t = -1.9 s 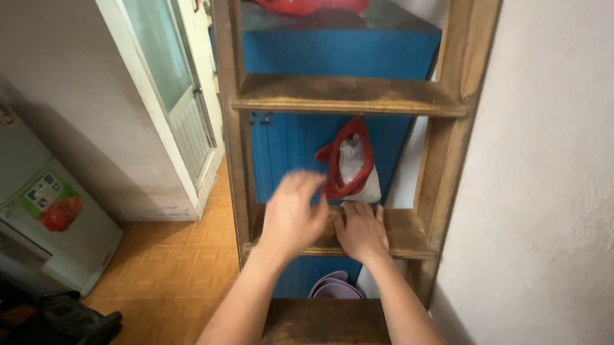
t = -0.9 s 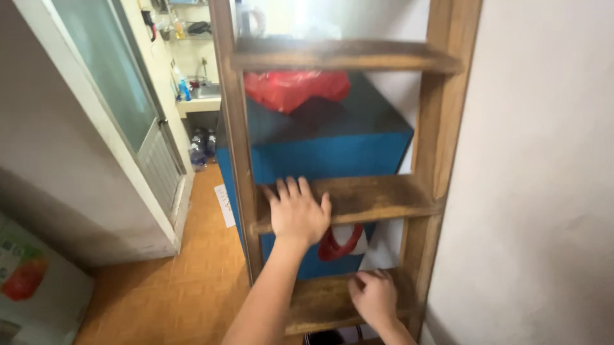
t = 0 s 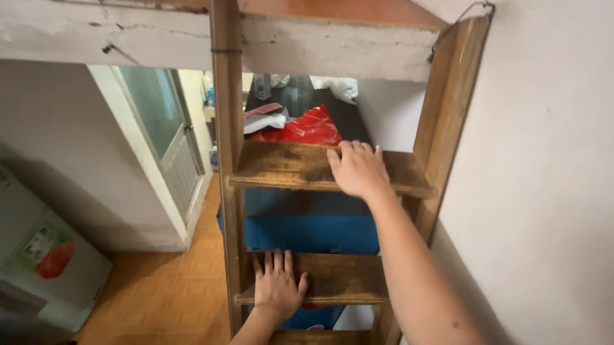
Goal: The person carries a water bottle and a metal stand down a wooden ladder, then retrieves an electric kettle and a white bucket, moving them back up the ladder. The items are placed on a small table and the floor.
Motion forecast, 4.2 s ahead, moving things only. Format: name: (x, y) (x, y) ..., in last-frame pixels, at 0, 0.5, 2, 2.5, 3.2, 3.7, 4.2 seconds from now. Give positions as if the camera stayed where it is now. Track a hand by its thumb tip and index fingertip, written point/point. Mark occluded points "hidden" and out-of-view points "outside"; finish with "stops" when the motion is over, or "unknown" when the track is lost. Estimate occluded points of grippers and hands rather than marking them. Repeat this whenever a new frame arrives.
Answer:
left hand: (304, 275)/(285, 251) (278, 166)/(278, 169) (281, 242)/(273, 226) (280, 279)/(271, 259) (279, 278)/(274, 274) (292, 249)/(289, 251) (281, 245)/(279, 246)
right hand: (331, 153)/(342, 147) (329, 172)/(341, 163) (342, 218)/(348, 207) (343, 249)/(346, 233) (334, 268)/(340, 258) (322, 243)/(326, 239) (318, 227)/(319, 228)

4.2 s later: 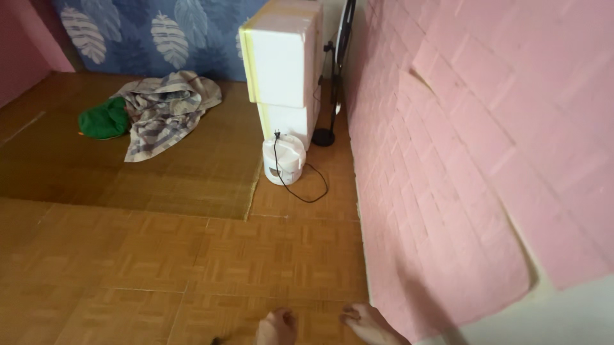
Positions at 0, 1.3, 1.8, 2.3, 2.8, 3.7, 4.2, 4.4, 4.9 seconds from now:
white rice cooker with black cord: (284, 159) (284, 159) (284, 159) (284, 159) (314, 220) (242, 250) (135, 258) (105, 283) outside
left hand: (291, 316)/(289, 312) (250, 260)/(252, 258) (264, 254)/(265, 254) (280, 234)/(280, 231) (280, 225)/(281, 223) (231, 256)/(222, 245) (132, 280)/(101, 273) (96, 308)/(55, 304) outside
right hand: (341, 318)/(344, 312) (275, 260)/(287, 265) (294, 255)/(301, 258) (295, 237)/(309, 236) (310, 226)/(319, 214) (253, 260)/(255, 259) (146, 262)/(127, 266) (122, 286)/(102, 292) outside

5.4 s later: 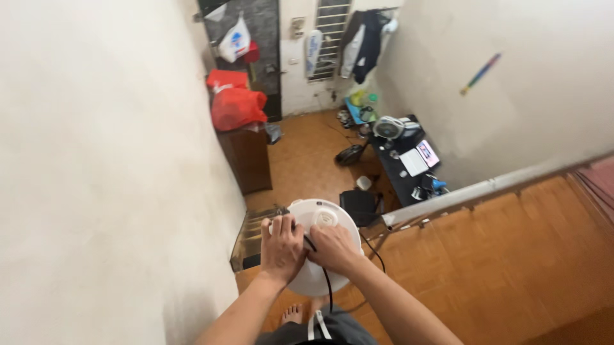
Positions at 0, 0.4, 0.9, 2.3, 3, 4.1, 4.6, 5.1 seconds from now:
white rice cooker with black cord: (317, 246) (292, 174) (268, 124) (239, 56) (241, 44) (251, 59) (261, 61) (259, 65)
left hand: (304, 243)/(300, 229) (284, 191)/(285, 168) (261, 165)/(263, 131) (235, 107)/(239, 82) (235, 90)/(233, 75) (224, 93)/(225, 84) (232, 91)/(235, 79) (243, 96)/(244, 86)
right hand: (311, 252)/(319, 240) (297, 197)/(304, 187) (281, 157)/(288, 148) (263, 95)/(271, 87) (263, 89)/(270, 82) (268, 91)/(273, 86) (272, 84)/(279, 78) (270, 85)/(277, 80)

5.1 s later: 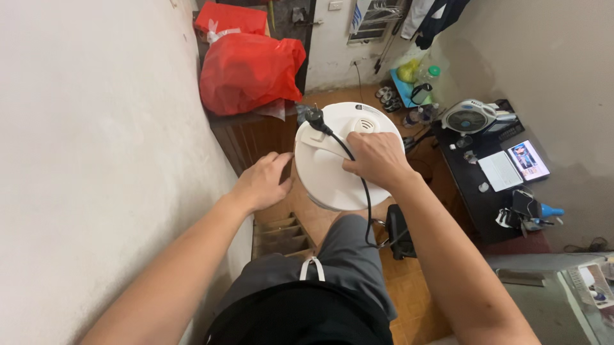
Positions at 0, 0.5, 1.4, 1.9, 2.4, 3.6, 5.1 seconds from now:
white rice cooker with black cord: (348, 156) (347, 159) (346, 160) (353, 145) (346, 140) (352, 166) (367, 142)
left hand: (291, 181)/(290, 154) (291, 185)/(293, 157) (279, 190)/(294, 158) (276, 175)/(290, 152) (277, 171)/(289, 147) (320, 166)/(331, 149) (356, 137)/(360, 129)
right hand: (347, 164)/(361, 153) (346, 163)/(358, 153) (344, 164)/(355, 155) (350, 149)/(361, 141) (344, 142)/(357, 135) (350, 167)/(360, 166) (364, 142)/(371, 141)

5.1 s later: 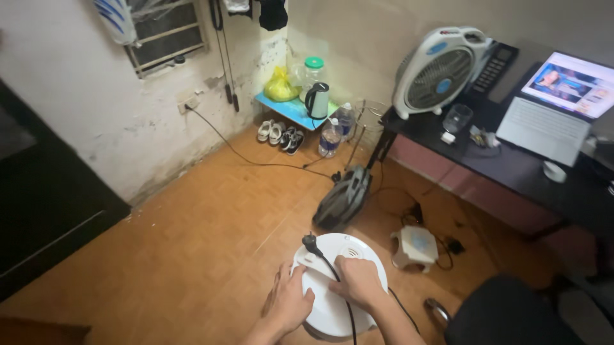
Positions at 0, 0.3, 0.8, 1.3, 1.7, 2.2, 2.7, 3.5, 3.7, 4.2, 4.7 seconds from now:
white rice cooker with black cord: (339, 285) (317, 216) (288, 145) (290, 120) (295, 109) (291, 115) (295, 114) (295, 110) (293, 109) (294, 103) (294, 103)
left hand: (311, 291)/(304, 265) (294, 222)/(291, 204) (270, 173)/(266, 156) (279, 134)/(276, 126) (291, 122)/(291, 116) (294, 116)/(293, 109) (294, 120)/(294, 115) (291, 125)/(288, 121) (289, 129)/(286, 125) (296, 117)/(294, 115) (297, 110)/(294, 109)
right hand: (333, 286)/(342, 273) (315, 225)/(324, 214) (288, 154)/(295, 148) (291, 133)/(295, 129) (295, 124)/(299, 122) (291, 121)/(295, 121) (293, 120)/(297, 120) (295, 112)/(299, 117) (298, 111)/(301, 117) (303, 118)/(304, 118) (299, 109)/(297, 109)

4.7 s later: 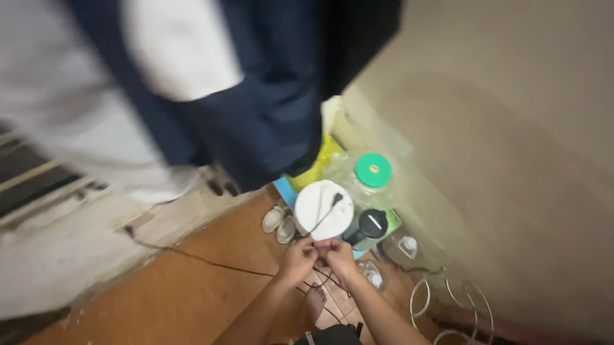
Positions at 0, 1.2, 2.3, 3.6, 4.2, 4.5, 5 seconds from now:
left hand: (315, 251)/(314, 239) outside outside unknown
right hand: (320, 252)/(317, 245) outside unknown

